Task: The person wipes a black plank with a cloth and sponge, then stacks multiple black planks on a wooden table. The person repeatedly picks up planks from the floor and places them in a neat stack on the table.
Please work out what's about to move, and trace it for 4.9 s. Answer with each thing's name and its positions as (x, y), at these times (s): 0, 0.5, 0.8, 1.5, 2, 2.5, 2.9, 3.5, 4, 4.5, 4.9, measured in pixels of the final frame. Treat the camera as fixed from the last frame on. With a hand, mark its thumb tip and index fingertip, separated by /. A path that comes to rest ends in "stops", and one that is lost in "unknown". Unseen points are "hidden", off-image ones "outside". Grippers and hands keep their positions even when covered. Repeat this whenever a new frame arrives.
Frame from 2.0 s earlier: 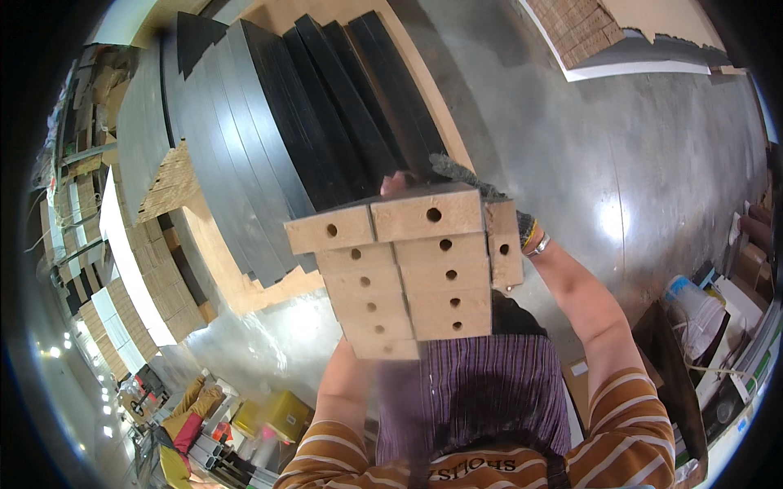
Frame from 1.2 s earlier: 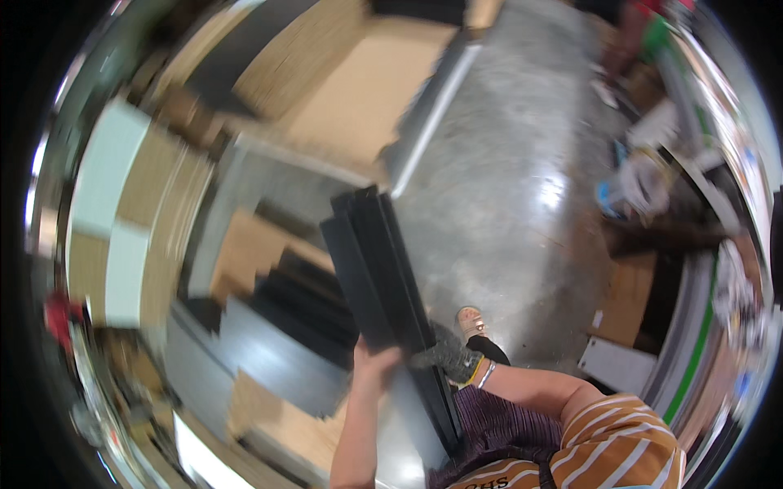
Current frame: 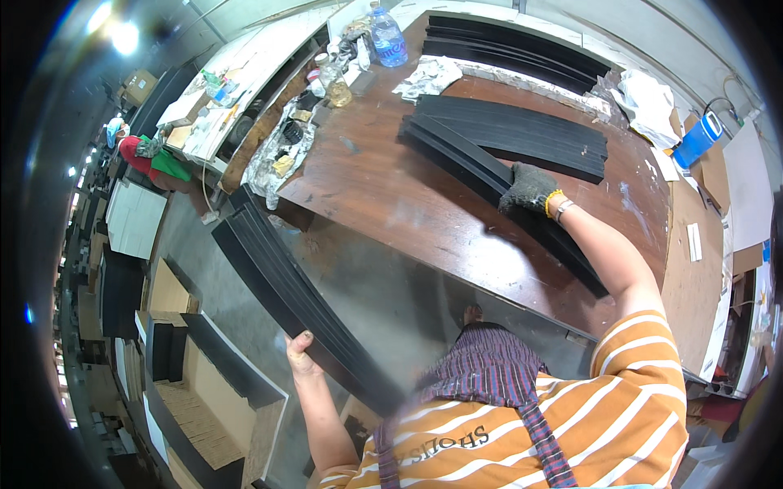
bundle of black planks: (301, 306) (327, 246) (341, 219) (344, 227) (331, 246) (341, 248) (347, 213) (435, 199) (481, 214) (491, 217) (491, 217)
bundle of black planks: (502, 189) (507, 186) (506, 184) (501, 172) (502, 163) (503, 173) stops
left hand: (310, 335)/(303, 302) (336, 277)/(327, 246) (356, 251)/(349, 221) (361, 259)/(350, 233) (347, 281)/(336, 253) (360, 281)/(352, 253) (347, 224)/(350, 203) (408, 188)/(416, 175) (403, 170)/(392, 165) (401, 171)/(391, 172) (405, 168)/(393, 171)
right hand: (505, 205)/(513, 182) (508, 203)/(511, 174) (508, 212)/(510, 182) (498, 193)/(500, 160) (506, 176)/(506, 151) (484, 195)/(486, 183) (442, 231)/(443, 211) (503, 254)/(498, 195) (539, 241)/(543, 196) (596, 214)/(612, 203) (612, 221)/(621, 212)

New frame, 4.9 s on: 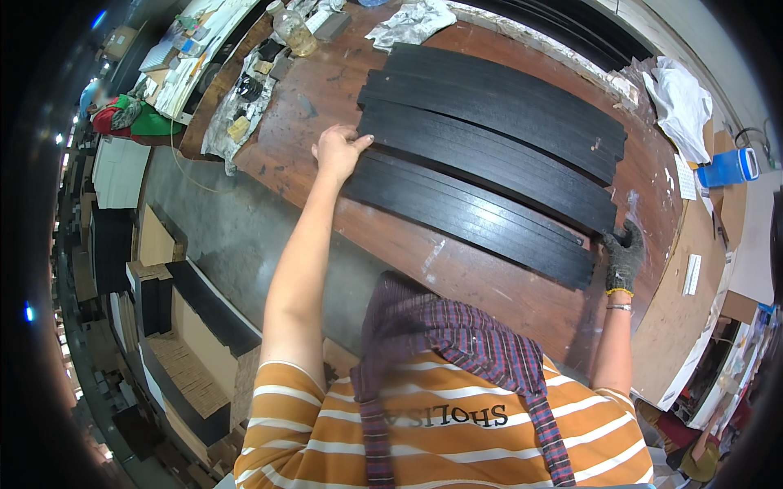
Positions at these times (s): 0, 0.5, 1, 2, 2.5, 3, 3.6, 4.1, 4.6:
bundle of black planks: (489, 156) (484, 158) (479, 161) (474, 168) (477, 178) stops
row of black planks: (502, 103) (502, 103) (496, 103) (492, 116) (506, 94) (511, 80) stops
left hand: (368, 137)/(355, 138) (353, 121)/(336, 131) (372, 101)/(369, 96) (379, 62)/(368, 55) (419, 39)/(408, 25) (398, 32)/(389, 22) (389, 92)/(384, 66) (391, 76)/(385, 54) (392, 63)/(382, 46)
right hand: (609, 231)/(623, 222) (605, 229)/(617, 224) (603, 204)/(618, 194) (608, 159)/(618, 140) (607, 126)/(620, 118) (625, 121)/(637, 121) (598, 185)/(611, 176) (602, 170)/(622, 152) (599, 156)/(620, 142)

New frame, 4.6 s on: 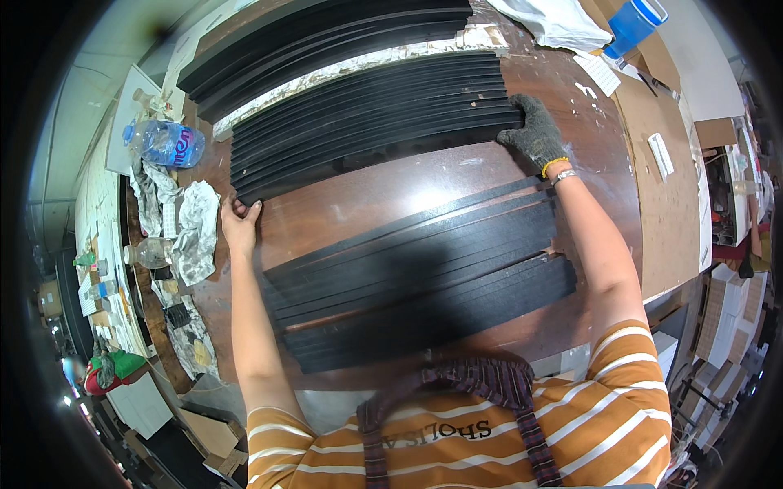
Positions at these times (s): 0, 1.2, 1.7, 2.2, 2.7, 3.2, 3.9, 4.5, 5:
bundle of black planks: (434, 318) (434, 318) (411, 293) (381, 255) (392, 259) (389, 255) (386, 254) (407, 260) (407, 260)
bundle of black planks: (414, 254) (383, 207) (371, 205) (371, 205) (373, 204) (372, 207) (387, 207) stops
row of black planks: (367, 105) (367, 105) (367, 105) (367, 105) (367, 105) (367, 105) (367, 105) (374, 127) (378, 125)
left hand: (257, 205)/(236, 195) (251, 242)/(230, 233) (283, 313)/(260, 311) (261, 261)/(249, 254) (259, 252)/(252, 253) (257, 251)/(246, 250) (244, 252)/(237, 253) (275, 150)/(264, 142) (278, 147)/(251, 134)
right hand: (505, 135)/(515, 100) (532, 151)/(543, 126) (545, 247)/(554, 217) (532, 211)/(539, 185) (527, 196)/(533, 176) (535, 181)/(542, 165) (520, 201)/(541, 176) (491, 105)/(502, 84) (485, 90)/(506, 65)

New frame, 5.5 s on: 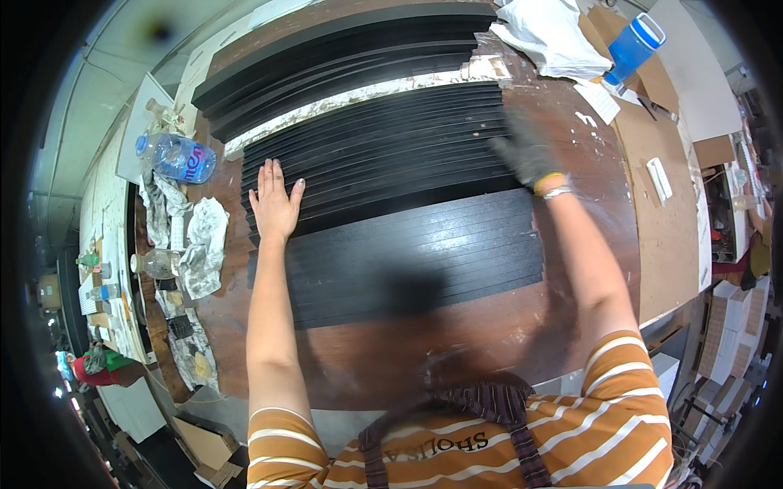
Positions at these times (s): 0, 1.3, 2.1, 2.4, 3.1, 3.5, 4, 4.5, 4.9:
bundle of black planks: (410, 287) (388, 289) (387, 289) (384, 277) (399, 274) (370, 270) (370, 270) hidden hidden
bundle of black planks: (401, 238) (374, 242) (371, 246) (374, 237) (374, 237) (374, 237) (374, 237) hidden hidden
row of black planks: (382, 149) (365, 159) (365, 159) (365, 159) (365, 159) (365, 159) (365, 159) hidden hidden
right hand: (494, 145)/(504, 118) (539, 210)/(547, 181) (549, 218)/(547, 197) (536, 210)/(544, 189) (535, 209)/(537, 191) (517, 249)/(526, 220) (321, 430)/(303, 421) outside outside

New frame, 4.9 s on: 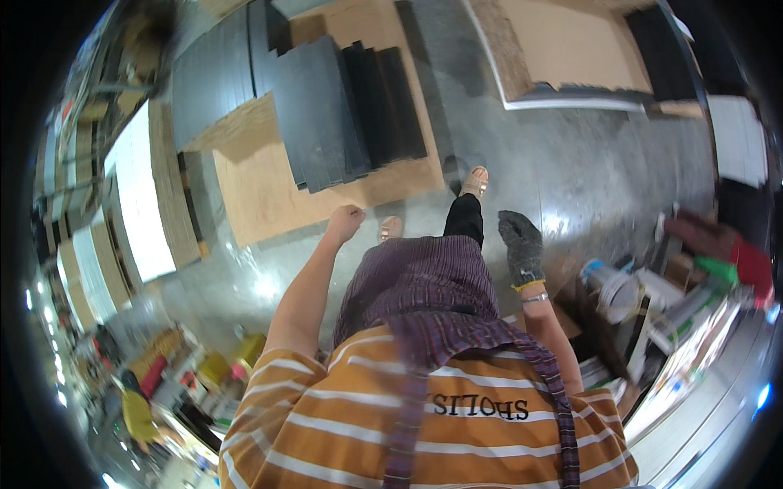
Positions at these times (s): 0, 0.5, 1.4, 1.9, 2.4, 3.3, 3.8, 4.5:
bundle of black planks with drilled holes: (382, 104) (382, 104) (382, 104) (392, 103) (395, 98) (406, 105) (408, 99) (414, 86)
bundle of black planks with drilled holes: (406, 104) (406, 104) (404, 105) (412, 106) (414, 102) (424, 117) (423, 114) (434, 127)
left hand: (363, 216)/(361, 216) (392, 184)/(404, 191) (405, 156)/(409, 158) (412, 151)/(413, 151) (406, 126)/(390, 132) (426, 142)/(406, 152) (430, 143)/(431, 147) (432, 162)/(437, 170)
right hand: (502, 225)/(501, 216) (448, 152)/(443, 150) (397, 140)/(408, 135) (411, 136)/(426, 124) (414, 131)/(428, 122) (435, 153)/(437, 144) (433, 150)/(434, 147) (438, 173)/(443, 174)

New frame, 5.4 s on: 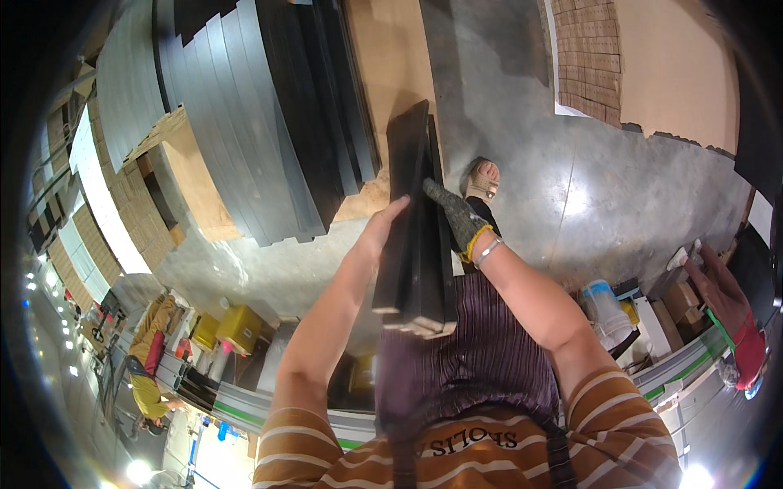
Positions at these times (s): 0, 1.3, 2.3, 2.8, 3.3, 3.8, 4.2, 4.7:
bundle of black planks with drilled holes: (401, 220) (331, 189) (475, 290) (543, 425) (458, 462) (414, 452) (405, 449) (404, 461)
bundle of black planks with drilled holes: (433, 232) (382, 173) (489, 294) (512, 412) (405, 472) (353, 467) (354, 461) (381, 455)
left hand: (404, 197)/(417, 209) (392, 169)/(385, 152) (487, 320)/(493, 255) (516, 441)/(531, 425) (451, 466)/(470, 464) (404, 448)/(403, 454) (394, 443)/(395, 451) (397, 455)/(392, 463)
right hand: (430, 186)/(415, 194) (403, 162)/(391, 109) (470, 305)/(451, 268) (512, 419)/(523, 406) (410, 474)/(413, 469) (346, 470)/(346, 465) (343, 465)/(343, 459) (377, 453)/(381, 451)

